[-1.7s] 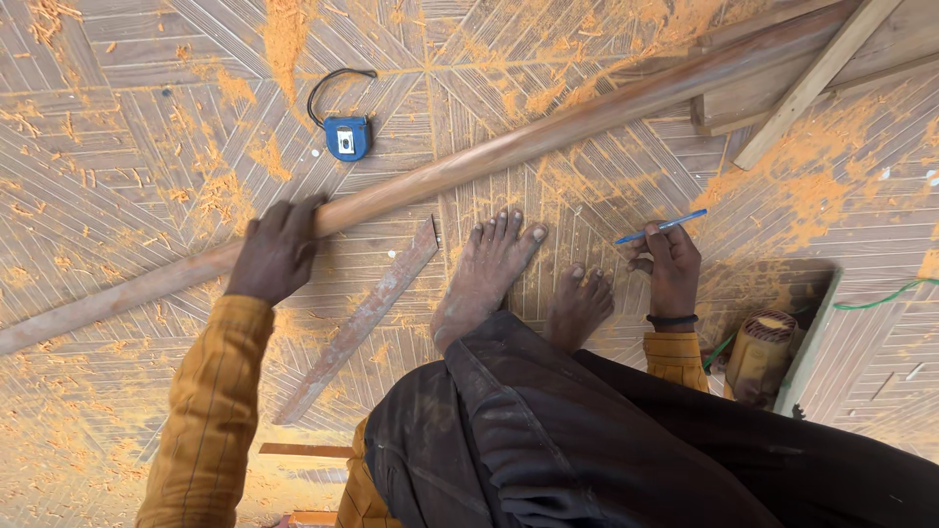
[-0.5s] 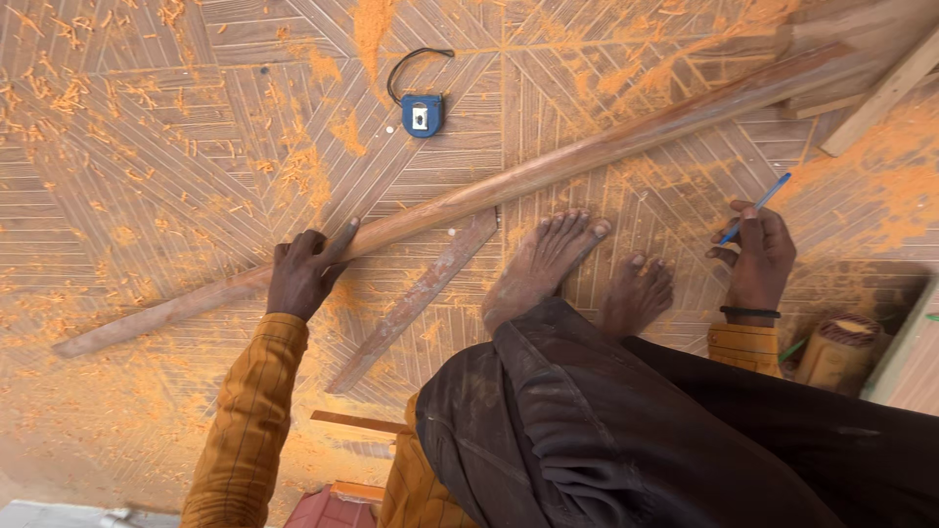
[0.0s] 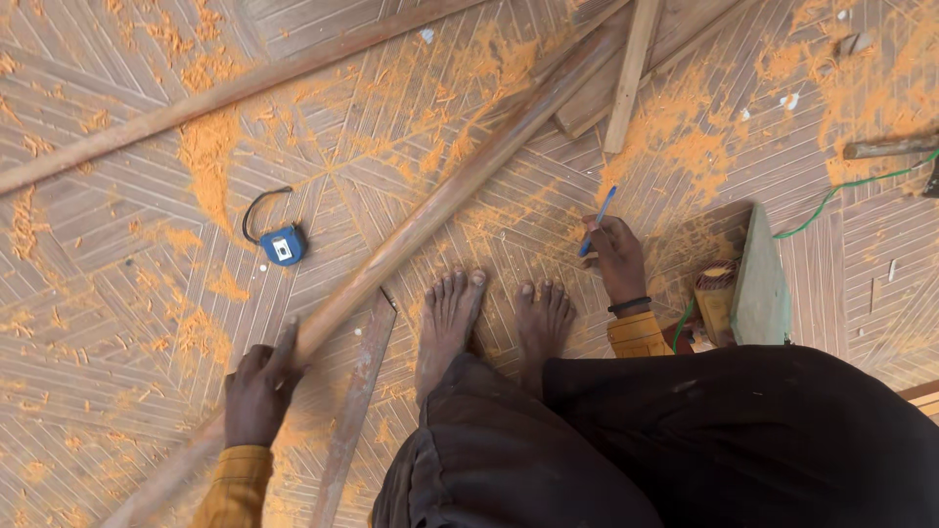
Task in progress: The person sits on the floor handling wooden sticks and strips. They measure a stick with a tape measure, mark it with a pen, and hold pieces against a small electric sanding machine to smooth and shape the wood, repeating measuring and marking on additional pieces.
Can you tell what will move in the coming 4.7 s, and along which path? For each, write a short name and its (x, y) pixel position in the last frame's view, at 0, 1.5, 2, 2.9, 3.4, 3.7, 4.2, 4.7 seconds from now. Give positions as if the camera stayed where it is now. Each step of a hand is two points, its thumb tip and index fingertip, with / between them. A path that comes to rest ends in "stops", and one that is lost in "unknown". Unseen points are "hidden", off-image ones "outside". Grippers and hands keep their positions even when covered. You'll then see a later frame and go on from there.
thick rounded wooden stick: (374, 271) (613, 63) (597, 75) (486, 150) (419, 195) (428, 180) (437, 165) (425, 168)
blue pen: (597, 220) (588, 263) stops
electric saw with green base plate: (745, 290) (756, 314) (757, 311) (809, 295) (756, 188) (729, 132) (709, 111) (712, 93)
left hand: (304, 372)/(293, 323) (527, 118)/(553, 96) (505, 131)/(541, 98) unknown
right hand: (593, 227)/(586, 223) (503, 308)/(504, 302) (506, 313)/(508, 308) (510, 305)/(513, 302) (873, 240)/(889, 227) (804, 117)/(783, 132) (766, 109)/(751, 111) (778, 82)/(761, 83)

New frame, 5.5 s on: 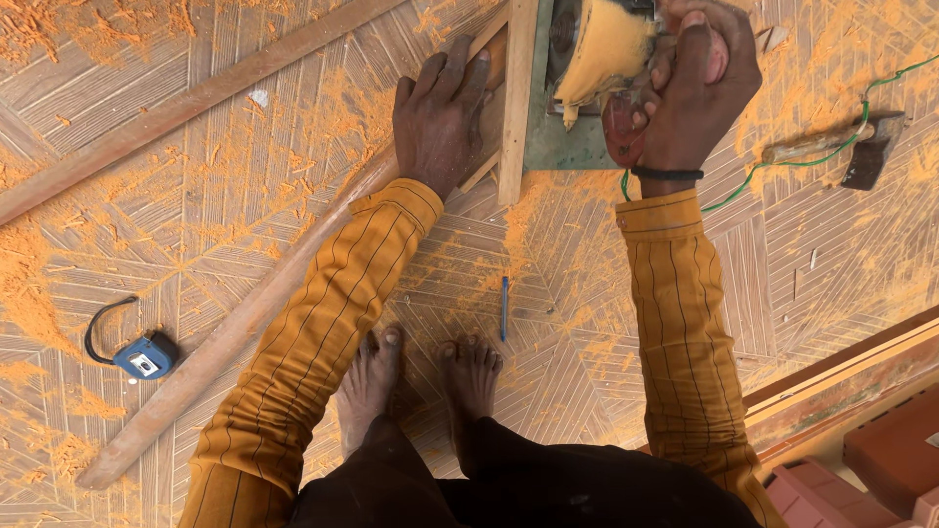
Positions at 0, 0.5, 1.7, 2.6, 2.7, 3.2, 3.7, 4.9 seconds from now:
thick rounded wooden stick: (279, 287) (272, 296) (335, 428) outside stops
electric saw with green base plate: (609, 66) (598, 41) (702, 366) (678, 355) stops
short pointed wooden offcut: hidden hidden (601, 20) (601, 20) (601, 20) outside (468, 168) (291, 428)
left hand: (470, 101)/(480, 56) (475, 94)/(481, 49) (333, 322)/(320, 287) (451, 171)/(445, 140) (508, 87)/(499, 56) (549, 18)/(554, 20) (316, 319)/(323, 327) (131, 444)/(104, 440)
right hand: (700, 18)/(683, 17) outside (588, 341)/(575, 332) (440, 327)/(447, 313) (447, 332)/(452, 318) (568, 372)/(548, 364) (544, 292)/(527, 287) (486, 254)/(491, 259)

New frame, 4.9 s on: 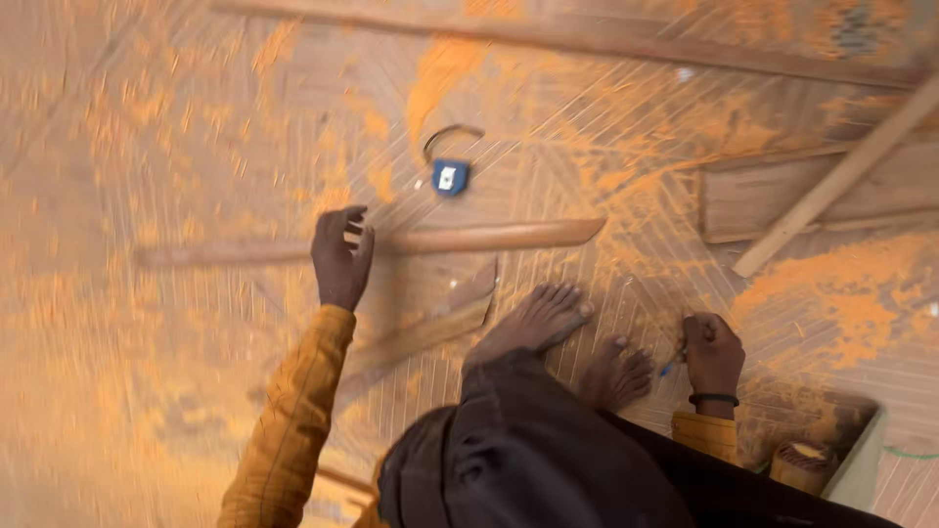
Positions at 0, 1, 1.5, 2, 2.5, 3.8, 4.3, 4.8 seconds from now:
long thin wooden strip: (580, 41) (474, 82) (510, 200) (575, 217) (589, 232) outside (683, 243) (767, 262)
blue pen: (673, 362) (662, 368) (662, 371) (662, 375) (668, 370) hidden hidden (684, 341)
left hand: (371, 230)/(365, 213) (398, 75)/(407, 59) (380, 220)/(388, 202) (523, 220)/(537, 190) (543, 233)/(549, 212) (341, 101)/(388, 46) (522, 205)/(530, 157) (393, 247)/(396, 233)
right hand: (689, 311)/(684, 320) (686, 323)/(686, 325) (684, 302)/(680, 301) (692, 318)/(689, 316) (689, 334)/(684, 330) (594, 256)/(593, 233) (797, 178)/(789, 154) (888, 259)/outside

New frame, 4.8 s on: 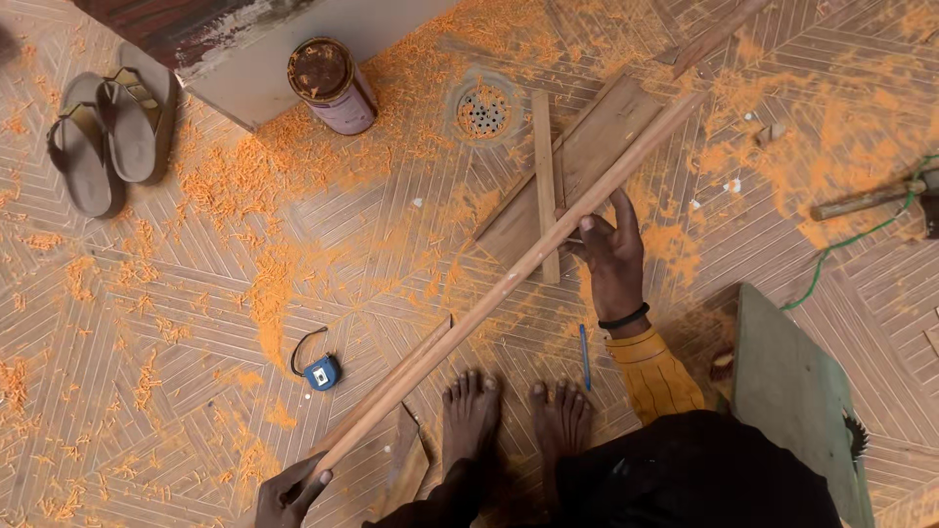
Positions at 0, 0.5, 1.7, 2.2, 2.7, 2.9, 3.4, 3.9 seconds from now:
long thin wooden strip: (491, 298) (478, 323) (424, 421) (362, 480) (395, 372) (388, 343) (398, 322) (398, 322)
blue pen: (585, 356) (585, 356) (585, 356) (585, 356) (585, 356) (585, 356) (593, 357) (588, 333)
left hand: (329, 468)/(329, 454) (305, 474)/(306, 467) (314, 488)/(302, 517) (339, 485)/(313, 515) (334, 451)/(315, 480) (350, 428)/(341, 431) (347, 401)/(337, 394) (342, 384)/(315, 361)
right hand: (592, 223)/(612, 182) (618, 216)/(635, 191) unknown

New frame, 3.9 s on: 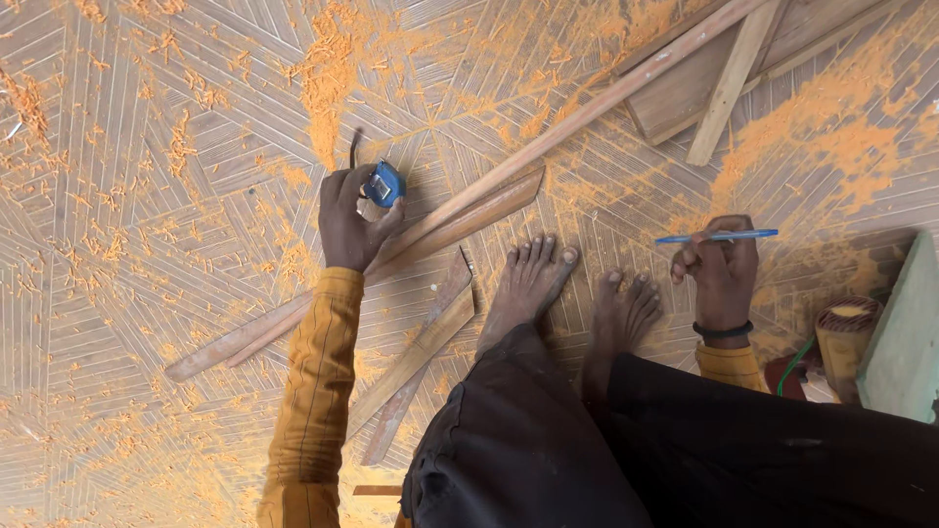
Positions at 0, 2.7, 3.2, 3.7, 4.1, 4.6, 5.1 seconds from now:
blue tape measure: (383, 185) (410, 245) (434, 265) (430, 262) (436, 264) (429, 261) (429, 257)
blue pen: (716, 236) hidden hidden hidden outside (846, 13) (640, 120)
left hand: (395, 205)/(370, 171) (425, 229)/(416, 220) (443, 251)/(435, 250) (443, 252)/(434, 252) (450, 257)/(441, 252) (440, 251)/(432, 247) (439, 244)/(431, 242)

